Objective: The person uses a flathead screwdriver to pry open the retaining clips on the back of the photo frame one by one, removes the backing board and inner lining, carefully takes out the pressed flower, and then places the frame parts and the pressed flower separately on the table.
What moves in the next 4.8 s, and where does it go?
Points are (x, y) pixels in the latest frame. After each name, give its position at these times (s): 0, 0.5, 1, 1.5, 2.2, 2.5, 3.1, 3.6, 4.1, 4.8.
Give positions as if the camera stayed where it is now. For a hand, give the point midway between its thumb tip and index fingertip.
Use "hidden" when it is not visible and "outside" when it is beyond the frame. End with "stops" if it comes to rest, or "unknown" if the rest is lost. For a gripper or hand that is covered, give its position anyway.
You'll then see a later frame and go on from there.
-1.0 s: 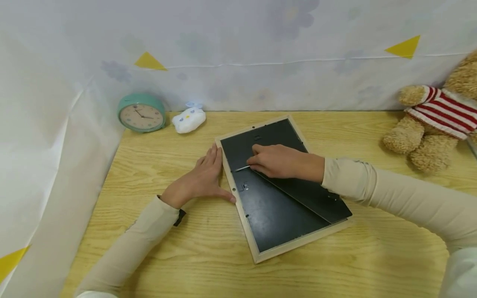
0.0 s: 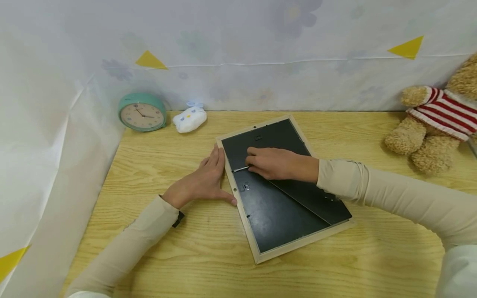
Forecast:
yellow-handled flathead screwdriver: (248, 167) (242, 166) (235, 168) hidden hidden hidden (243, 157) (287, 122) (294, 112) (289, 117)
left hand: (233, 174) (234, 173) (234, 173) (240, 176) (239, 184) (240, 184) (232, 173) (235, 201) (255, 266) (255, 270)
right hand: (251, 170) (248, 168) (240, 167) (221, 171) (208, 175) (211, 174) (246, 158) (281, 132) (285, 118) (280, 119)

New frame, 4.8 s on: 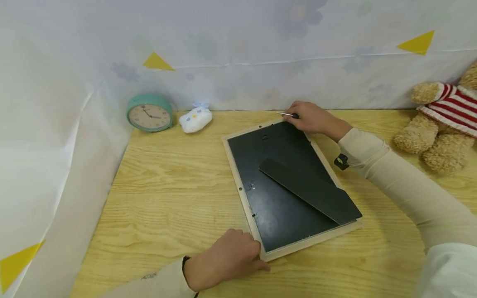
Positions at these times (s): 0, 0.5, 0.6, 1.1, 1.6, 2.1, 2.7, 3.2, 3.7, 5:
yellow-handled flathead screwdriver: (295, 116) (300, 115) (304, 115) (310, 113) (284, 149) (278, 182) (277, 184) (277, 184) (274, 184) hidden
wooden photo frame: (288, 183) (289, 179) (289, 177) (294, 168) (296, 164) stops
black backing board with stand: (288, 182) (289, 178) (289, 176) (294, 166) (295, 161) stops
left hand: (261, 270) (256, 258) (252, 253) (251, 240) (255, 216) (257, 199) unknown
right hand: (286, 119) (291, 115) (294, 114) (301, 113) (283, 152) (280, 186) (279, 189) (278, 189) (275, 187) (250, 187)

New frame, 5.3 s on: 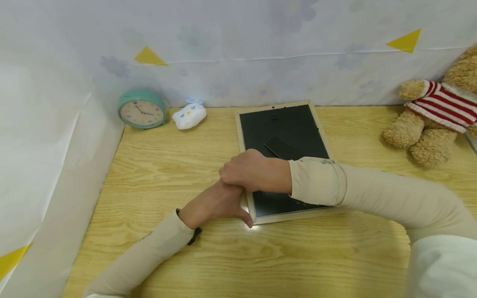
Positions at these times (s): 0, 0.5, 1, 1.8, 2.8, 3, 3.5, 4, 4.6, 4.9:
yellow-handled flathead screwdriver: hidden (258, 180) (286, 138) (299, 108) (312, 111) (320, 116) (343, 135) (345, 138) (343, 142) (343, 146)
wooden photo frame: (290, 161) (290, 161) (290, 161) (289, 160) (287, 165) (284, 171) (287, 176) (285, 170) (281, 163) (278, 161)
black backing board with stand: (290, 154) (290, 154) (290, 154) (290, 158) (288, 165) (286, 171) (289, 176) (287, 169) (282, 162) (279, 160)
left hand: (257, 201) (253, 193) (251, 194) (252, 199) (244, 207) (235, 202) (223, 187) (216, 165) (212, 148) (213, 141)
right hand: (242, 184) (261, 180) (285, 141) (303, 115) (310, 110) (318, 118) (343, 140) (347, 145) (348, 148) (347, 152)

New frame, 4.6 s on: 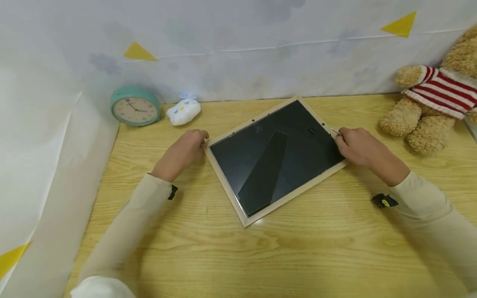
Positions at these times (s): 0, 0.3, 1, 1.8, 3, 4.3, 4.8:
yellow-handled flathead screwdriver: (338, 133) (338, 137) (340, 139) (340, 149) (346, 134) (353, 120) (353, 120)
wooden photo frame: (275, 156) (273, 154) (272, 155) (272, 158) (260, 173) stops
black backing board with stand: (275, 156) (273, 153) (272, 154) (272, 157) (260, 172) stops
left hand: (206, 144) (207, 137) (238, 182) (235, 181) (210, 177) (213, 173) (210, 147)
right hand: (343, 140) (342, 143) (343, 145) (344, 155) (338, 137) (345, 109) (345, 106)

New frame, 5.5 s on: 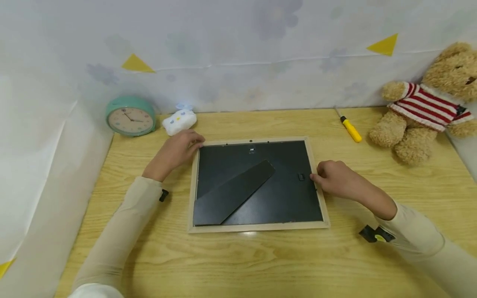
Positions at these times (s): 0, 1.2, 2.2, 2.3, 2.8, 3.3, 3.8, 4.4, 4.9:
wooden photo frame: (256, 182) (263, 183) (267, 190) (271, 192) stops
black backing board with stand: (256, 182) (264, 181) (268, 189) (268, 189) (268, 189) (269, 189) (271, 188) stops
left hand: (205, 145) (202, 182) (218, 232) (218, 219) (219, 163) (223, 155) (229, 156) (231, 163) (232, 161)
right hand: (316, 180) (297, 135) (264, 130) (268, 128) (284, 181) (283, 186) (284, 187) (313, 174) (317, 180)

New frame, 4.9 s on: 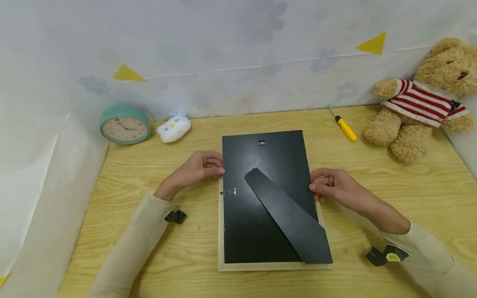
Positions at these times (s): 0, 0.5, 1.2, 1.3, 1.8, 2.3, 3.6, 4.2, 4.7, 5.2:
wooden photo frame: (270, 201) (269, 202) (239, 204) (234, 205) (227, 206) (225, 208) (227, 204) stops
black backing board with stand: (268, 194) (276, 188) (308, 166) (310, 165) (312, 160) (315, 158) (312, 157) (305, 159) stops
left hand: (226, 165) (227, 169) (198, 173) (194, 174) (189, 175) (185, 178) (186, 175) (188, 175) (192, 176) (193, 177)
right hand: (312, 182) (317, 176) (342, 151) (344, 150) (346, 146) (349, 142) (341, 149) (281, 147) (230, 194) (227, 199)

